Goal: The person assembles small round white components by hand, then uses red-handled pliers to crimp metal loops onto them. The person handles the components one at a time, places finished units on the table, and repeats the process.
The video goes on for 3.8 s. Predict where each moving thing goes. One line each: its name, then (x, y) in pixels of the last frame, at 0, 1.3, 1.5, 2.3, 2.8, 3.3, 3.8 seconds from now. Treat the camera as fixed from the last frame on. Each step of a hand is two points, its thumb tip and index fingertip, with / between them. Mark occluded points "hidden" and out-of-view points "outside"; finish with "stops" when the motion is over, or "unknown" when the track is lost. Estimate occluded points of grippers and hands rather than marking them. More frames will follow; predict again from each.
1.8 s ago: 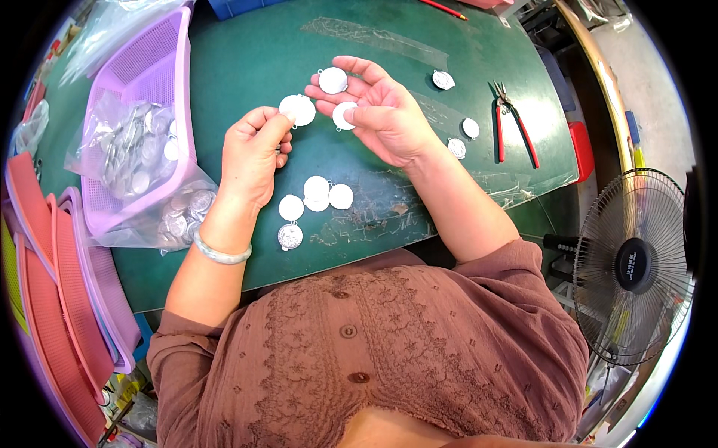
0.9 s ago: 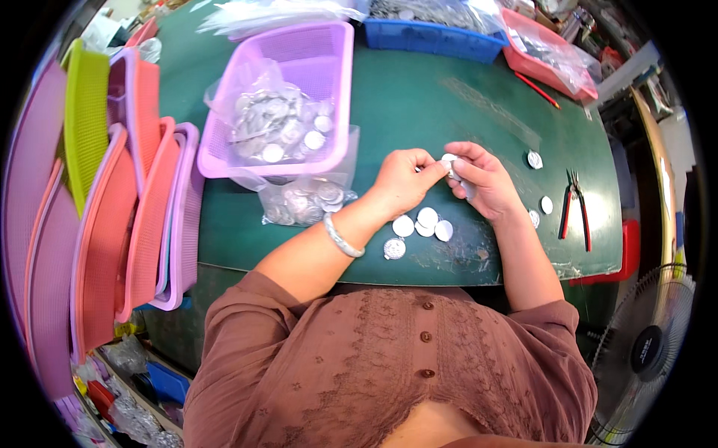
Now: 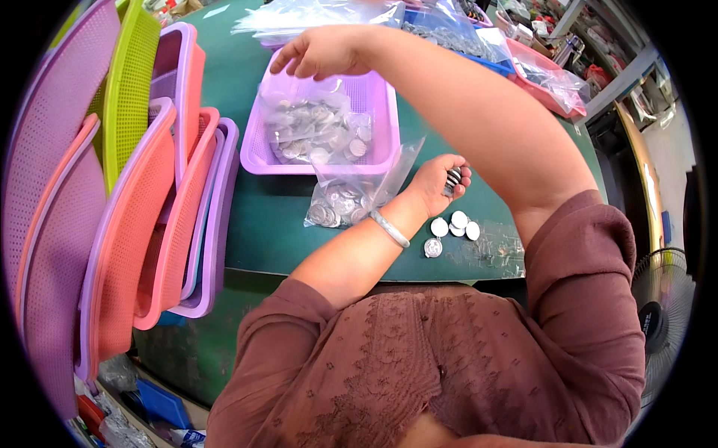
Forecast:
stack of round silver-white pendants: (453, 179) (449, 187) (445, 185) (444, 194) stops
left hand: (461, 158)/(463, 165) (453, 157)/(472, 165) (451, 154)/(468, 165) (459, 170)/(462, 176) (461, 173)/(457, 174) (457, 177)/(456, 174) (454, 175)/(457, 172)
right hand: (301, 76)/(275, 72) (469, 176)/(462, 151) (476, 168)/(470, 145) (470, 173)/(465, 162) stops

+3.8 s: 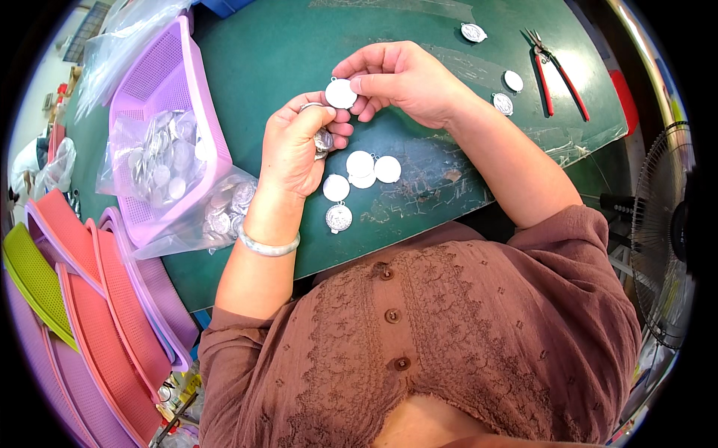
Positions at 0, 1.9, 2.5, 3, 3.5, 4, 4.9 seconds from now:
stack of round silver-white pendants: (322, 139) (321, 134) (322, 134) (323, 135) (314, 114) (315, 117) (303, 110)
round silver-white pendant: (341, 93) (341, 88) (339, 90) (346, 73) (345, 84) stops
left hand: (329, 105)/(336, 96) (336, 104)/(334, 97) (335, 101)/(334, 97) (328, 102)/(338, 95) (345, 105)/(342, 106) (339, 110)/(337, 111) (332, 97)/(331, 94)

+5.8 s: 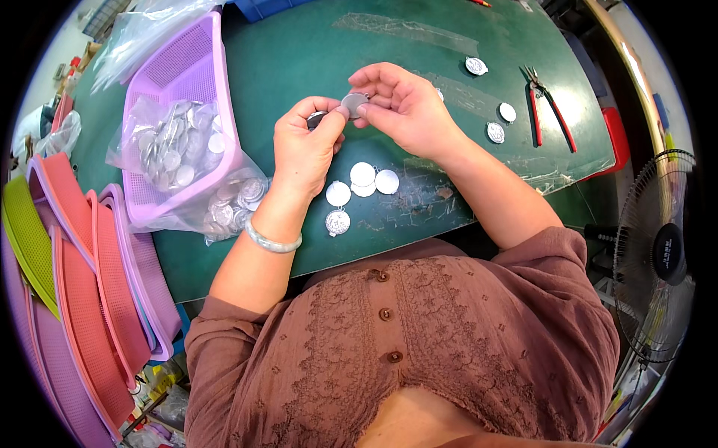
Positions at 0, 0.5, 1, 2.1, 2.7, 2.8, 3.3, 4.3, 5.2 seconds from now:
stack of round silver-white pendants: (315, 120) (317, 118) (321, 137) (336, 152) (341, 152) (341, 152) (335, 149) (336, 146) (349, 112)
round silver-white pendant: (355, 105) (355, 106) (357, 100) hidden hidden hidden hidden hidden (397, 127)
left hand: (345, 109)/(343, 108) (341, 115)/(342, 109) (317, 108)/(333, 99) (314, 90)/(364, 98) (356, 121)/(359, 125) (356, 121)/(358, 125) (342, 112)/(357, 119) (328, 95)/(369, 103) (348, 112)/(349, 116)
right hand: (364, 106)/(351, 84) (365, 105)/(353, 85) (375, 96)/(358, 78) (360, 127)/(362, 119) (365, 108)/(364, 104) (364, 108)/(365, 106) (368, 95)/(368, 101) (359, 129)/(348, 119) (364, 106)/(360, 111)

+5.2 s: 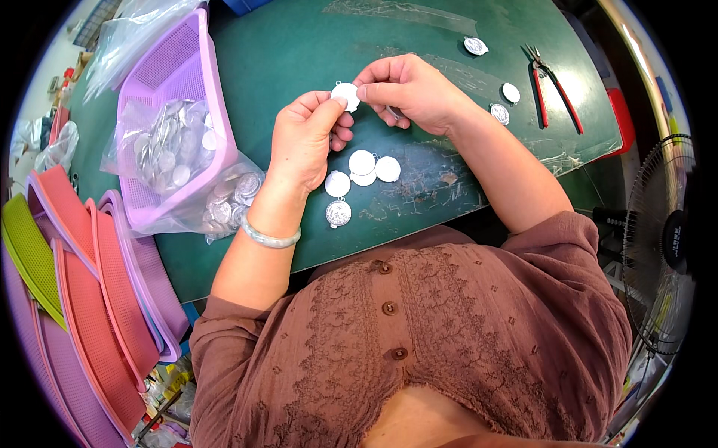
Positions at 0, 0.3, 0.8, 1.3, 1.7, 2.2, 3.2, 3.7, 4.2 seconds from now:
stack of round silver-white pendants: (343, 99) (345, 98) (347, 102) (324, 125) (324, 125) (307, 115) (335, 95) (313, 86) (315, 91)
round silver-white pendant: (395, 112) (396, 113) (396, 115) (396, 109) hidden hidden (394, 112) (373, 114) (394, 113)
left hand: (342, 99)/(344, 103) (333, 95)/(341, 103) (350, 102)/(350, 106) (318, 90)/(335, 93) (308, 87)/(329, 88) (296, 84)/(311, 86) (341, 94)/(345, 100) (302, 81)/(321, 81) (305, 91)/(313, 84)
right hand: (358, 92)/(355, 97) (358, 93)/(355, 98) (359, 94)/(355, 100) (358, 87)/(356, 91) (345, 130)/(330, 112) (352, 97)/(345, 101) (354, 87)/(358, 96) (343, 134)/(333, 111) (352, 90)/(349, 97)

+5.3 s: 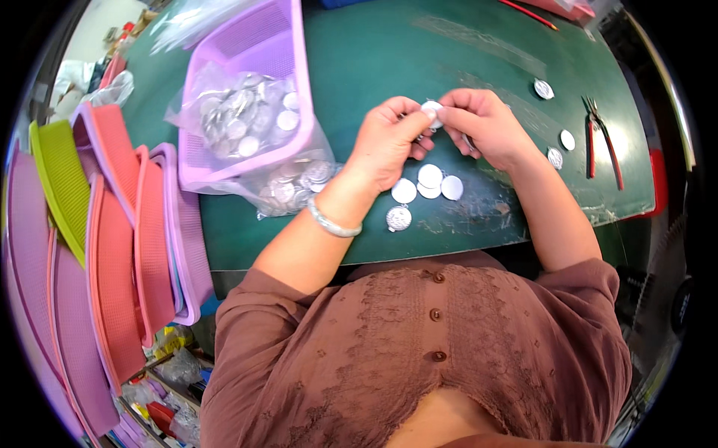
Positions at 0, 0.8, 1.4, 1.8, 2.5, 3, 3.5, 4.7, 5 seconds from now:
stack of round silver-white pendants: (431, 114) (415, 124) (203, 120) hidden hidden hidden hidden hidden hidden
round silver-white pendant: (469, 141) (474, 132) (469, 130) (451, 118) (406, 61) (189, 56) hidden hidden hidden
large clear plastic bag of pendants: (241, 112) (241, 112) (241, 112) (241, 112) (241, 112) (245, 112) (256, 117) (244, 110) (244, 110)
left hand: (429, 111)/(428, 116) (420, 115)/(412, 121) (239, 126)/(217, 133) (242, 147)/(242, 144) (165, 131)/(157, 108) (197, 126)/(196, 119) (194, 131)/(193, 124) (231, 210)/(214, 184) (397, 216)/(393, 184)
right hand: (441, 113)/(437, 120) (442, 101)/(440, 112) (439, 104)/(436, 111) (445, 95)/(427, 92) (407, 62)/(387, 44) (198, 64)/(175, 66) (219, 110)/(220, 121) (464, 175)/(450, 146) (450, 194)/(440, 160)

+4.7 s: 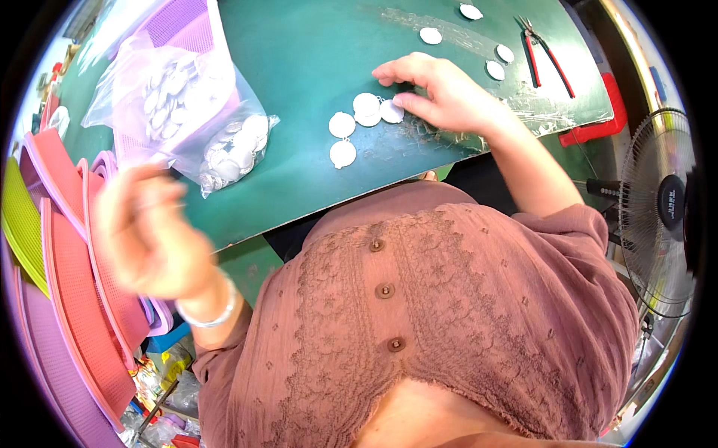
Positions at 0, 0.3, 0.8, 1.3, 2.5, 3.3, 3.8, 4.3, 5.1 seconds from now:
round embossed white pendant: (431, 36) (431, 36) (431, 36) (427, 44) (453, 43) (454, 18) outside hidden hidden
round embossed white pendant: (470, 11) (470, 11) (470, 11) (470, 11) (470, 11) (470, 11) (470, 11) (470, 11) (496, 46)
left hand: (156, 177)/(135, 153) (340, 157)/(327, 125) (339, 145)/(333, 124) (357, 107)/(351, 92) (435, 39)/(435, 45) (435, 35)/(436, 24) outside outside (490, 62)/(495, 38)
right hand: (400, 99)/(379, 74) (390, 122)/(371, 89) (419, 59)/(413, 29) (426, 50)/(416, 14) (460, 39)/(445, 15) (523, 67)/(540, 51) (528, 66)/(544, 55) (527, 65)/(543, 56) (522, 71)/(520, 48)

